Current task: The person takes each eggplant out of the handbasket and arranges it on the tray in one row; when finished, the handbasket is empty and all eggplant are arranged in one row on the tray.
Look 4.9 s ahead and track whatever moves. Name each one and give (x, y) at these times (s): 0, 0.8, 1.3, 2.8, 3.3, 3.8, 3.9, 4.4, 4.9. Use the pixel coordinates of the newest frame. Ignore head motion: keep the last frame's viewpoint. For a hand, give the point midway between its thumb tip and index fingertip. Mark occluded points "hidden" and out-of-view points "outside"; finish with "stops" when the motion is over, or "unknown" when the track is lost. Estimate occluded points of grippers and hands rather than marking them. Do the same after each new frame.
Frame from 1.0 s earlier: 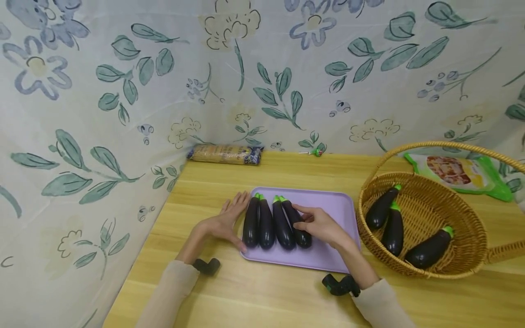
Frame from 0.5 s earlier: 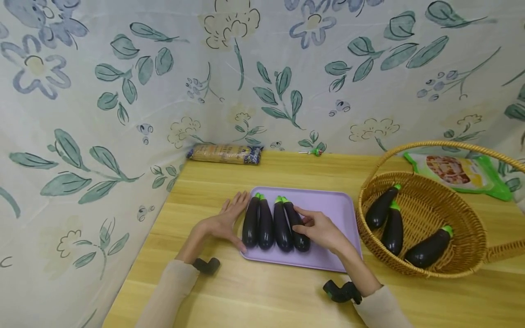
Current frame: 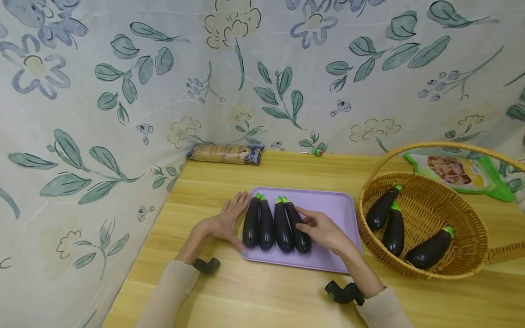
dark purple eggplant: (382, 208) (382, 208) (382, 208) (377, 207) (375, 207) (375, 209) (376, 210) (383, 208) (393, 210)
right hand: (300, 217) (313, 212) (369, 189) (392, 191) (386, 192) (381, 196) (381, 197) (391, 190) (407, 193)

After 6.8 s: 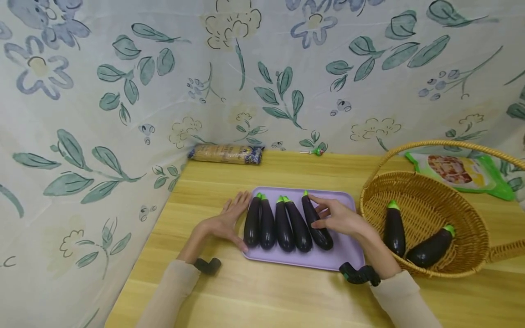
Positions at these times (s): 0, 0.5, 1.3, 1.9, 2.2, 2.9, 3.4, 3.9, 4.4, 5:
right hand: (313, 211) (313, 217) (313, 215) (321, 213) (350, 201) (401, 209) (396, 221) (396, 221) (396, 216) (391, 214)

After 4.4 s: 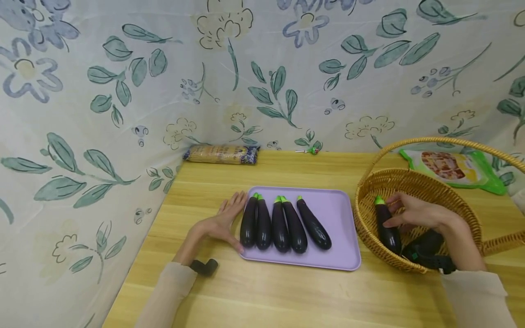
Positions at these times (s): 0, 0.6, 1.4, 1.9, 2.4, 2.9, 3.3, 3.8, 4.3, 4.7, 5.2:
dark purple eggplant: (387, 226) (389, 225) (398, 214) (372, 216) (337, 213) (329, 211) (326, 225) stops
right hand: (391, 213) (386, 211) (400, 192) (373, 193) (334, 194) (325, 197) (322, 210) (322, 215) (321, 215) (324, 208) (393, 200)

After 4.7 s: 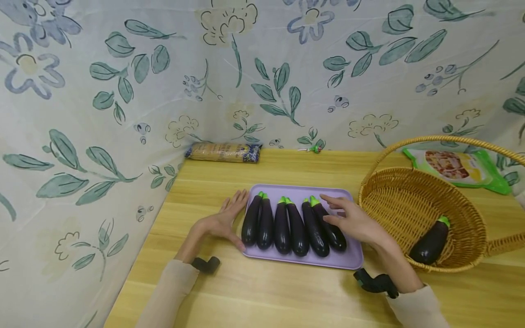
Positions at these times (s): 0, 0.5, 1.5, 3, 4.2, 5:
dark purple eggplant: (431, 242) (431, 242) hidden (401, 222) (364, 219) (335, 214)
right hand: (327, 207) (398, 199) unknown

